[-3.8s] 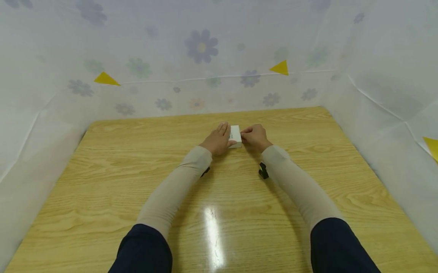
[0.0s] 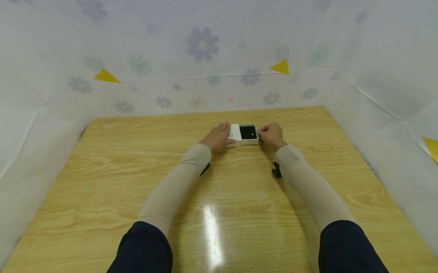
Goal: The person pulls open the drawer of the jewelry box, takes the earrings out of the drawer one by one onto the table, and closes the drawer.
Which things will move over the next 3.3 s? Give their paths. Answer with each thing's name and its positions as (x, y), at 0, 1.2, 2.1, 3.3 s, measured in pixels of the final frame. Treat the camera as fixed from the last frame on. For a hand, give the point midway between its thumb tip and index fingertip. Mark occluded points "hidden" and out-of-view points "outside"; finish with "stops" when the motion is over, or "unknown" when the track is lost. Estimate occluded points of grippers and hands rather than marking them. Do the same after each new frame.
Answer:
right hand: (260, 133) (265, 132) (271, 133) (280, 138)

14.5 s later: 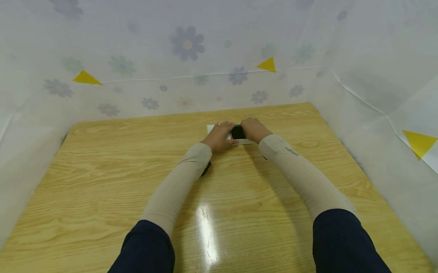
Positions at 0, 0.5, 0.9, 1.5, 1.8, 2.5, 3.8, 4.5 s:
small stud earring: hidden hidden (244, 135) (244, 149) (242, 155) stops
right hand: (248, 132) (248, 134) (246, 138) (246, 150) (244, 154) (243, 154) (244, 150) (249, 129)

